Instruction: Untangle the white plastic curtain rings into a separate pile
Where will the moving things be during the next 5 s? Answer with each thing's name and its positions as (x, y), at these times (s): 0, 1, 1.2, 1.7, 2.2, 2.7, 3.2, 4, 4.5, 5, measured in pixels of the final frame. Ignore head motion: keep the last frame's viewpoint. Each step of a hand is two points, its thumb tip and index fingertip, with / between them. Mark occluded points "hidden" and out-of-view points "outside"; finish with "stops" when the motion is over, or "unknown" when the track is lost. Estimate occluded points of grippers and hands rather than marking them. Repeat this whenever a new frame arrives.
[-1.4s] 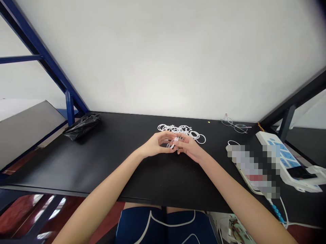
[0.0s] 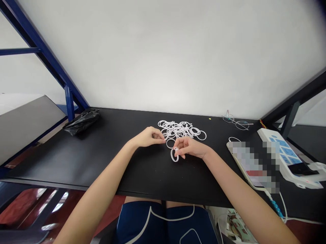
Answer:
white plastic curtain ring: (175, 155) (173, 149) (173, 148) (175, 144) (174, 142) (173, 142) (174, 141) (173, 137) (172, 138) (173, 135)
left hand: (166, 142)/(164, 143) (172, 158)/(173, 157) (173, 158)/(173, 156) (177, 151)/(176, 150) (176, 147)/(177, 147) (176, 149)/(177, 150) (177, 146)/(178, 150) (173, 138)/(169, 147) (173, 138)/(169, 145) (169, 130)/(169, 130)
right hand: (177, 154)/(175, 150) (173, 149)/(171, 144) (172, 149)/(172, 146) (176, 141)/(177, 140) (175, 140)/(175, 136) (172, 142)/(171, 137) (172, 140)/(172, 138) (176, 133)/(176, 135) (174, 138)/(175, 136) (175, 135)/(177, 133)

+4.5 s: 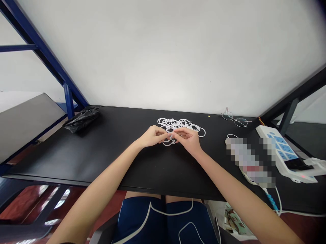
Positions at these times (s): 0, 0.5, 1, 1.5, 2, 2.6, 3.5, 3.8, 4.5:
white plastic curtain ring: (171, 135) (172, 132) (169, 136) (167, 139) (169, 134) (171, 136) (169, 138) (169, 138) (147, 120)
left hand: (172, 134)/(168, 142) (168, 127)/(168, 127) (166, 132)/(166, 137) (166, 137)/(170, 138) (176, 138)/(172, 121) (177, 133)/(176, 137) (173, 132)/(171, 140) (173, 133)/(171, 140) (154, 119)/(147, 122)
right hand: (172, 134)/(174, 133) (174, 132)/(175, 130) (173, 134)/(173, 141) (171, 140)/(175, 148) (177, 134)/(177, 144) (179, 134)/(178, 144) (178, 134)/(179, 144) (179, 134)/(179, 145) (186, 130)/(186, 142)

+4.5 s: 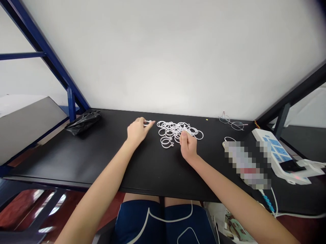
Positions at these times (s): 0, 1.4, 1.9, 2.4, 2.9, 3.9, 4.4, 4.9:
white plastic curtain ring: (147, 123) (132, 127) stops
white plastic curtain ring: hidden hidden hidden (162, 134) (157, 129) (164, 136) (166, 134) (171, 133)
left hand: (154, 122)/(147, 125) (162, 135)/(162, 133) (161, 138)/(165, 136) (163, 134)/(163, 135) (159, 125)/(159, 125) (168, 129)/(167, 133) (170, 130)/(170, 131) (172, 131)/(171, 137)
right hand: (184, 132)/(184, 144) (179, 133)/(177, 140) (179, 133)/(178, 141) (179, 133)/(177, 141) (175, 134)/(176, 141) (166, 145)/(167, 141) (172, 137)/(171, 137) (174, 134)/(174, 138)

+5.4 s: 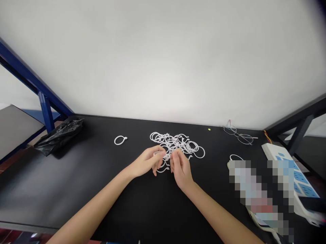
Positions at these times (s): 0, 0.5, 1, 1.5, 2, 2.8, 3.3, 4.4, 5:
white plastic curtain ring: (162, 155) (159, 154) (161, 154) (163, 156) (163, 158) (163, 159) (146, 140) (130, 139) (132, 142)
left hand: (167, 152)/(167, 157) (162, 151)/(165, 155) (168, 155)/(168, 156) (167, 156)/(169, 158) (167, 158)/(169, 161) (167, 157)/(168, 164) (153, 136)/(151, 143) (139, 139)/(131, 138) (171, 171)/(167, 169)
right hand: (174, 153)/(173, 163) (171, 153)/(168, 162) (173, 159)/(168, 167) (176, 160)/(171, 168) (176, 163)/(169, 170) (176, 166)/(167, 170) (173, 164)/(171, 175) (171, 162)/(175, 175) (175, 151)/(176, 163)

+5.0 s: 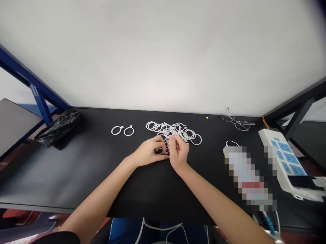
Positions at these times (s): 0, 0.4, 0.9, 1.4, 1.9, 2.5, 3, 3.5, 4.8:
white plastic curtain ring: (160, 148) (161, 146) (160, 143) (160, 143) (157, 142) (156, 143) (156, 144) (139, 128) (133, 130)
white plastic curtain ring: (161, 153) (161, 153) (161, 153) (161, 153) (161, 153) (161, 153) (161, 153) hidden (150, 148)
left hand: (168, 156)/(164, 155) (165, 151)/(165, 151) (163, 148)/(163, 143) (165, 141)/(164, 144) (159, 136)/(159, 148) (158, 138)/(156, 150) (158, 138)/(157, 151) (147, 126)/(143, 129) (139, 129)/(131, 130)
right hand: (171, 137)/(172, 149) (172, 137)/(172, 148) (166, 141)/(168, 152) (170, 138)/(168, 148) (168, 139)/(167, 150) (168, 141)/(166, 151) (167, 142)/(165, 152) (148, 153)/(158, 159) (151, 151)/(151, 157)

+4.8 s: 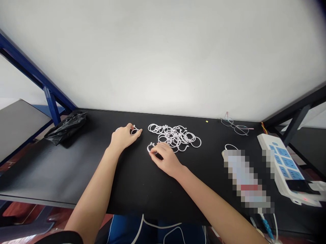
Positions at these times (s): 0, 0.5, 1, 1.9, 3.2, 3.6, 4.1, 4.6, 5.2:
white plastic curtain ring: (152, 148) (158, 141) (158, 141) (156, 147) (156, 144) (155, 143) (154, 143) (155, 143) (157, 140)
left hand: (141, 130)/(133, 131) (156, 132)/(156, 140) (157, 132)/(159, 141) (160, 138)/(149, 147) (156, 135)/(158, 145) (156, 136)/(158, 145) (157, 137)/(156, 146) (157, 136)/(158, 144) (158, 134)/(159, 140)
right hand: (152, 152)/(152, 157) (162, 144)/(158, 147) (162, 144)/(159, 145) (165, 144)/(161, 142) (163, 146)/(160, 152) stops

